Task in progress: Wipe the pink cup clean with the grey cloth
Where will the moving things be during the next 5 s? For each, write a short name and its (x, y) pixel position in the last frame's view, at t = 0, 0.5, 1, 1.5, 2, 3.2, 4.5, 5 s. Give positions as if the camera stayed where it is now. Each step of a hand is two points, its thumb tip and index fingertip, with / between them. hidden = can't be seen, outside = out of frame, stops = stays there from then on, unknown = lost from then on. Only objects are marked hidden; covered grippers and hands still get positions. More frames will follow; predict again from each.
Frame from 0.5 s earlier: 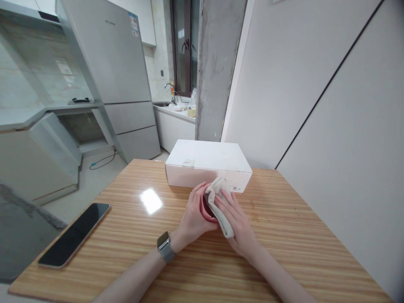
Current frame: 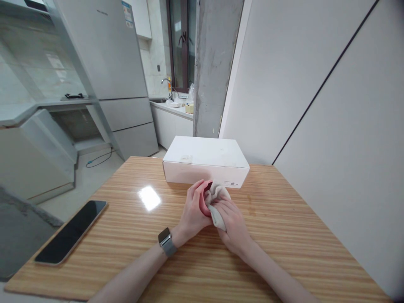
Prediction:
pink cup: (207, 200) (211, 206) (210, 210) (208, 214) (207, 212) (205, 213) (207, 215) (206, 206)
grey cloth: (217, 201) (224, 208) (226, 216) (225, 216) (224, 214) (222, 217) (223, 216) (221, 209)
left hand: (217, 213)/(209, 183) (226, 225)/(214, 187) (209, 195)/(221, 199) (210, 198)/(217, 197) (209, 197)/(216, 198) (201, 193)/(215, 199) (201, 194)/(212, 209) (204, 200)/(203, 209)
right hand: (215, 221)/(205, 209) (218, 220)/(217, 225) (221, 238)/(222, 238) (220, 238)/(222, 238) (220, 236)/(222, 237) (214, 235)/(217, 236) (220, 237)/(222, 238) (213, 227)/(215, 230)

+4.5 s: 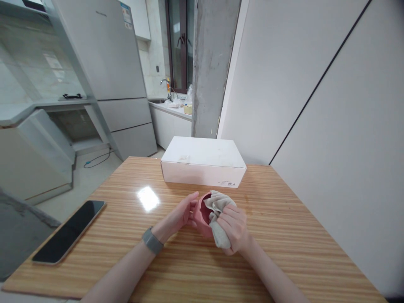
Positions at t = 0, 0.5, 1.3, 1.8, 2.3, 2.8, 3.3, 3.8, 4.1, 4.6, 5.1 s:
pink cup: (205, 215) (203, 205) (200, 220) (203, 207) (202, 217) (201, 220) (204, 202) (200, 219) (203, 203) (201, 225) (203, 212)
grey cloth: (219, 215) (217, 208) (216, 220) (218, 209) (218, 218) (215, 216) (219, 207) (214, 213) (216, 205) (216, 224) (218, 213)
left hand: (198, 194)/(209, 208) (201, 199)/(200, 209) (202, 199)/(208, 204) (201, 197)/(202, 211) (200, 195)/(213, 207) (202, 203)/(204, 207) (206, 203)/(205, 202) (200, 199)/(205, 204) (202, 199)/(201, 206) (200, 199)/(208, 209) unknown
right hand: (216, 235)/(219, 236) (210, 225)/(212, 228) (214, 241)/(215, 240) (210, 227)/(209, 226) (216, 239)/(218, 238) (214, 234)/(215, 235) (211, 222)/(211, 224) (212, 233)/(215, 235) (210, 221)/(210, 224) (215, 244)/(219, 245) (215, 234)/(215, 234)

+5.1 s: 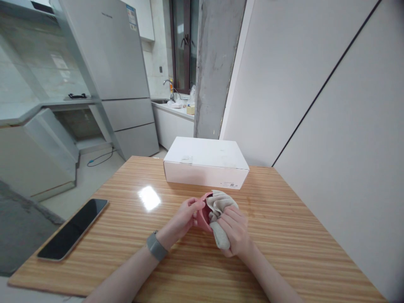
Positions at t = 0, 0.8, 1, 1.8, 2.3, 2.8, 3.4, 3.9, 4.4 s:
pink cup: (206, 213) (204, 219) (205, 203) (205, 223) (208, 209) (206, 218) (202, 226) (210, 219) (212, 218)
grey cloth: (220, 215) (216, 215) (218, 206) (219, 219) (223, 212) (221, 215) (217, 227) (223, 205) (225, 196)
right hand: (218, 236)/(218, 236) (213, 234)/(216, 235) (211, 220)/(211, 224) (217, 237)/(220, 240) (218, 229)/(219, 232) (219, 233)/(220, 236) (215, 250)/(217, 249) (235, 206)/(228, 206) (234, 192)/(226, 192)

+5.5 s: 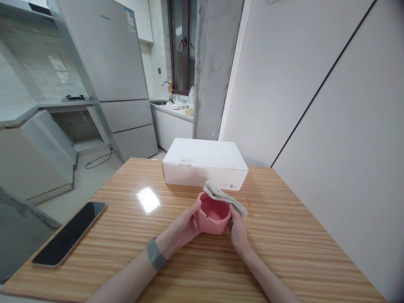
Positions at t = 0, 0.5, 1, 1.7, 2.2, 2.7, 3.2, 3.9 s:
pink cup: (213, 214) (212, 227) (208, 206) (214, 220) (211, 210) (218, 217) (215, 218) (214, 214)
left hand: (202, 201)/(212, 201) (204, 210)/(211, 211) (203, 202)/(208, 197) (200, 202)/(210, 211) (200, 201)/(202, 207) (202, 201)/(212, 205) (202, 207)/(206, 206) (200, 199)/(203, 204)
right hand: (229, 202)/(222, 196) (229, 200)/(220, 203) (224, 201)/(219, 194) (229, 196)/(215, 194) (228, 197)/(219, 191) (233, 195)/(223, 193) stops

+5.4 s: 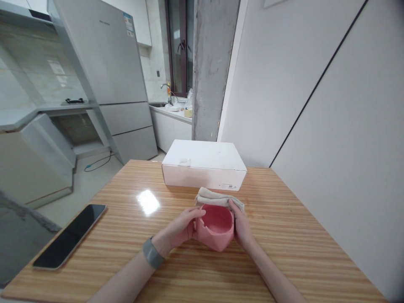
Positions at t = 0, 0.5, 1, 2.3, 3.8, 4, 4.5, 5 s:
pink cup: (216, 226) (210, 209) (217, 225) (217, 228) (209, 208) (205, 204) (212, 218) (211, 213)
left hand: (205, 209)/(209, 212) (202, 203)/(200, 199) (206, 212)/(210, 208) (209, 218)/(212, 206) (203, 207)/(200, 191) (201, 203)/(196, 190) (202, 206)/(207, 198) (203, 202)/(205, 196)

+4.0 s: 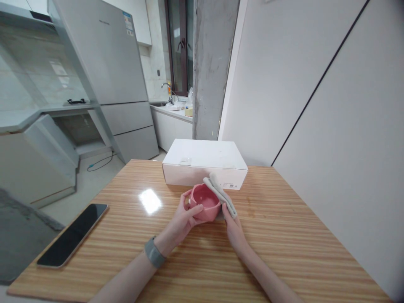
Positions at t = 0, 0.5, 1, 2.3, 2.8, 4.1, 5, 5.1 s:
pink cup: (205, 204) (213, 217) (212, 212) (212, 212) (212, 210) (211, 217) (212, 209) (212, 209)
left hand: (201, 203)/(196, 190) (202, 206)/(208, 198) (203, 202)/(206, 196) (205, 205)/(205, 198) (197, 197)/(202, 198) (200, 199)/(206, 199) (202, 203)/(204, 197) (204, 203)/(202, 194)

